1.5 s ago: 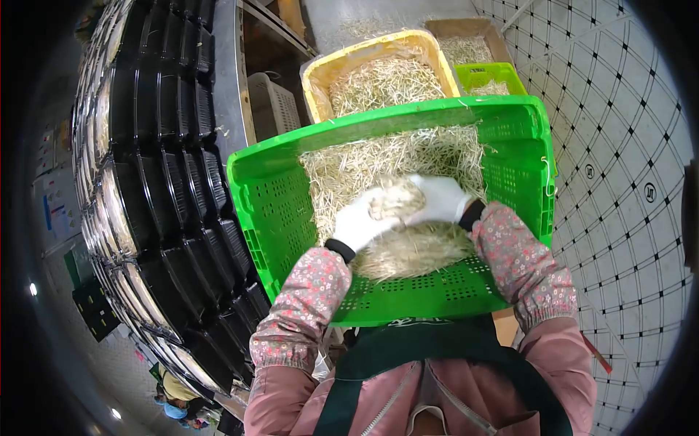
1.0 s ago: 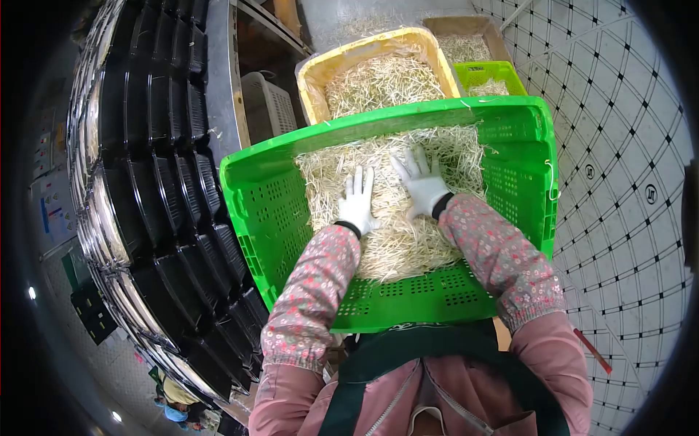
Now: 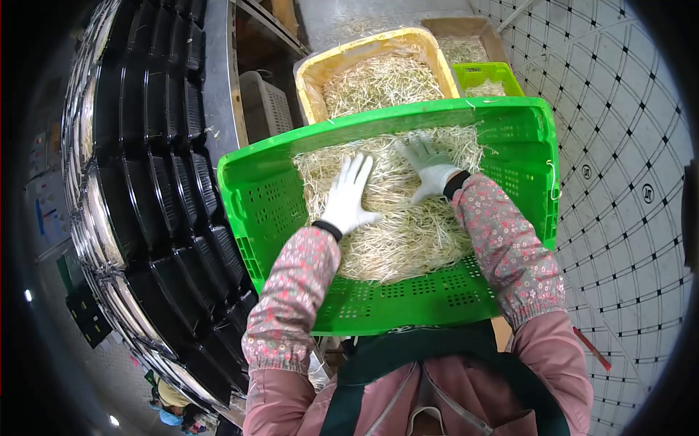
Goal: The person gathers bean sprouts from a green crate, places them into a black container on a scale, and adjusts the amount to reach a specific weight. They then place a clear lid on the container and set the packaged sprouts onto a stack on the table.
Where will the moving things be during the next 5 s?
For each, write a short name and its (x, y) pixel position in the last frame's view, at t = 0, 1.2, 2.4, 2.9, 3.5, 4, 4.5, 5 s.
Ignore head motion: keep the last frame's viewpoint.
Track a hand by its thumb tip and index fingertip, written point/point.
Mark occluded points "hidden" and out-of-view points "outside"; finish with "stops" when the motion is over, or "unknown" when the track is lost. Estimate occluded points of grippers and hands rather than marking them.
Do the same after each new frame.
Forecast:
bunch of bean sprouts: hidden hidden hidden hidden hidden hidden (374, 225) (381, 206)
left hand: (380, 217)/(369, 159) (369, 199)/(330, 174) (360, 223)/(347, 214) (398, 255)/(382, 203) (386, 231)/(374, 205) (379, 230)/(352, 206) (362, 243)/(346, 224) (316, 322)/(312, 298)
right hand: (417, 201)/(401, 143) (412, 161)/(404, 131) (385, 211)/(384, 191) (418, 244)/(414, 198) (445, 182)/(442, 172) (399, 181)/(397, 141) (387, 247)/(384, 187) (395, 216)/(386, 180)

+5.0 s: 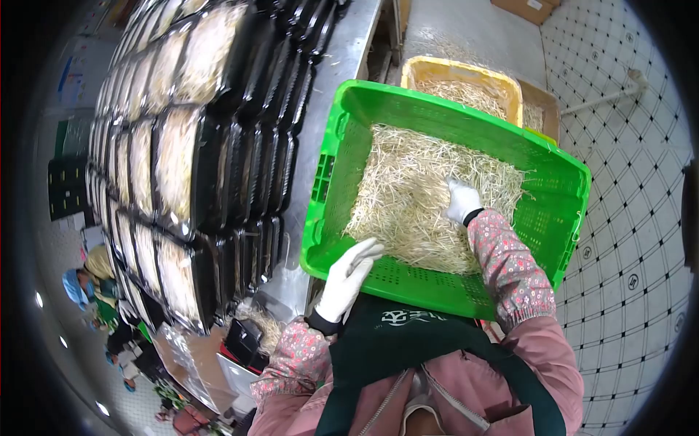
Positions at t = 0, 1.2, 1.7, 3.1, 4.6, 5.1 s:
black plastic tray: (245, 338) (235, 358) (218, 421) (236, 405) stops
bunch of bean sprouts: (435, 198) (301, 345) (229, 395) (237, 399) stops
left hand: (370, 263)/(373, 239) (235, 366)/(234, 366) (226, 406)/(211, 414) (241, 401)/(231, 399) stops
right hand: (444, 212)/(449, 179) (327, 361)/(290, 325) (229, 393)/(219, 388) (227, 389)/(226, 385) (209, 396)/(208, 391) (231, 395)/(228, 390)

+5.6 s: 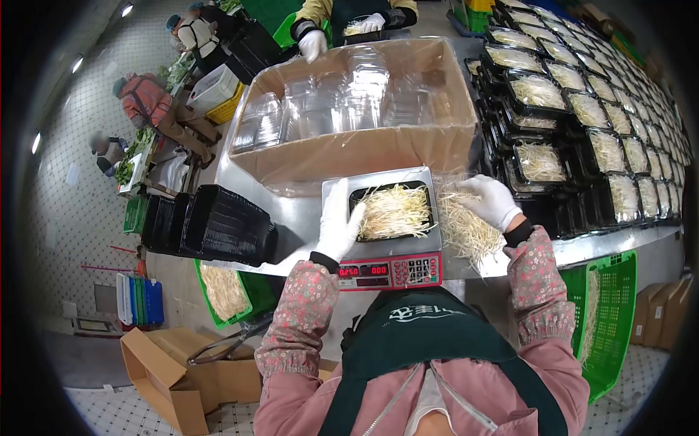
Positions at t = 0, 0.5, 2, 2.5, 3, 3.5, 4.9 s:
black plastic tray: (391, 211) (391, 211) (357, 229) (376, 204) (375, 207) (375, 207) (381, 208)
clear plastic lid: hidden hidden hidden hidden (367, 87) (393, 131) (381, 206)
bunch of bean sprouts: (393, 211) (398, 209) (368, 228) (387, 203) (376, 208) stops
left hand: (362, 209)/(345, 182) (397, 225)/(382, 195) (374, 246)/(353, 211) (395, 218)/(366, 180) (300, 271)/(284, 256) (266, 236)/(271, 215) (352, 234)/(348, 228)
right hand: (463, 201)/(461, 188) (422, 238)/(420, 229) (389, 206)/(381, 188) (402, 125)/(402, 115) (361, 114)/(361, 104) (410, 114)/(408, 95) (418, 220)/(427, 216)

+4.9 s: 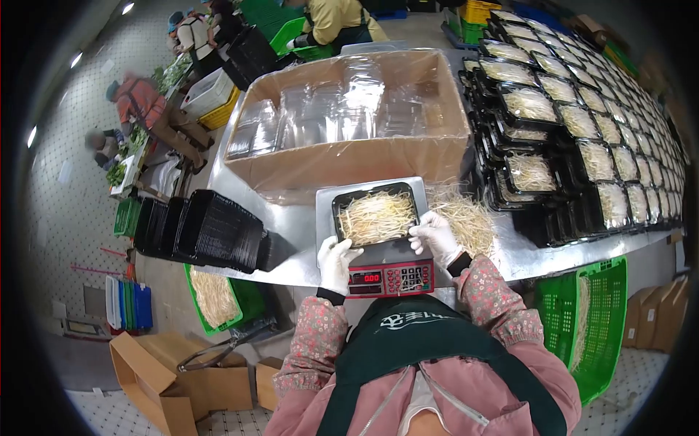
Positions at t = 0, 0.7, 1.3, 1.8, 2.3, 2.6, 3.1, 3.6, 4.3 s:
black plastic tray: (376, 217) (540, 165) stops
clear plastic lid: (376, 215) (541, 163) stops
black plastic tray: hidden hidden (221, 223) (186, 219) (469, 218) (495, 240) stops
bunch of bean sprouts: (376, 217) (541, 163) stops
left hand: (347, 242)/(343, 236) (428, 217)/(428, 199) (229, 224)/(201, 218) (199, 229)/(195, 232) (450, 245)/(463, 241) (479, 255)/(492, 249) (566, 312)/(581, 291) (579, 330)/(594, 318) (564, 327)/(574, 322)
right hand: (412, 228)/(420, 225) (555, 177)/(558, 185) (541, 212)/(534, 211) (494, 207)/(489, 203) (534, 267)/(531, 264) (559, 335)/(558, 332) (588, 394)/(588, 392) (572, 359)/(587, 352) (566, 352)/(577, 338)

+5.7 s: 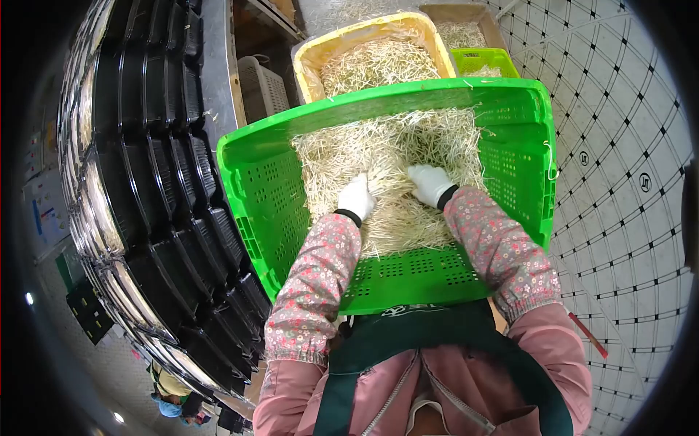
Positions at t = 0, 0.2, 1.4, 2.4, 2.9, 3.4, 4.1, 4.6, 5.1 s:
black plastic tray: (287, 367) (287, 367) (287, 367) (288, 356) outside (299, 421) stops
bunch of bean sprouts: (389, 185) (384, 184) (375, 187) (385, 234) (283, 412) (294, 422) (299, 421) stops
left hand: (372, 200)/(361, 172) (365, 207)/(364, 184) (303, 331)/(295, 316) (283, 370)/(282, 370) (283, 434)/outside (303, 426)/(299, 420) (302, 424)/(293, 425) (304, 423)/(295, 424) outside/(296, 435)
right hand: (417, 188)/(411, 175) (436, 161)/(436, 151) (389, 208)/(376, 152) (400, 243)/(372, 201) (290, 404)/(269, 407) (303, 423)/(293, 426) (299, 418)/(286, 416) (280, 422)/(277, 419) (272, 383)/(270, 381)

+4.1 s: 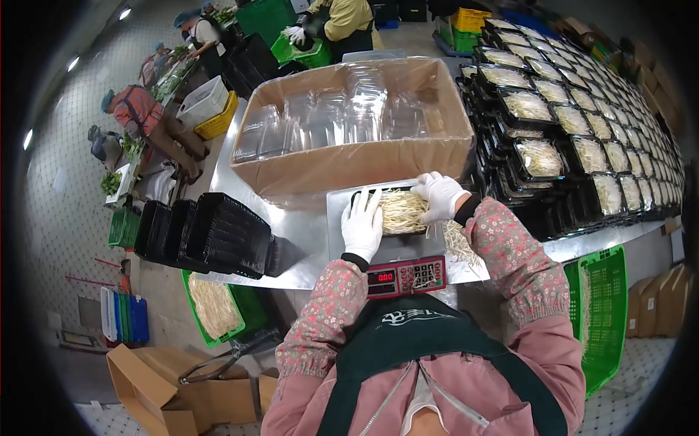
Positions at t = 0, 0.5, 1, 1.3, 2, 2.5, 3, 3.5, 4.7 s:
left hand: (379, 210)/(378, 192) (374, 214)/(373, 195) (343, 195)/(332, 181) (372, 209)/(372, 195) (374, 213)/(373, 197) (349, 194)/(335, 174) (408, 231)/(399, 201) (410, 222)/(400, 199) (372, 219)/(370, 202)
right hand: (425, 219)/(417, 192) (454, 191)/(452, 186) (489, 206)/(486, 203) (471, 184)/(469, 179) (414, 202)/(413, 197) (477, 231)/(474, 202) (429, 222)/(421, 194) (472, 200)/(472, 198) (402, 216)/(393, 191)

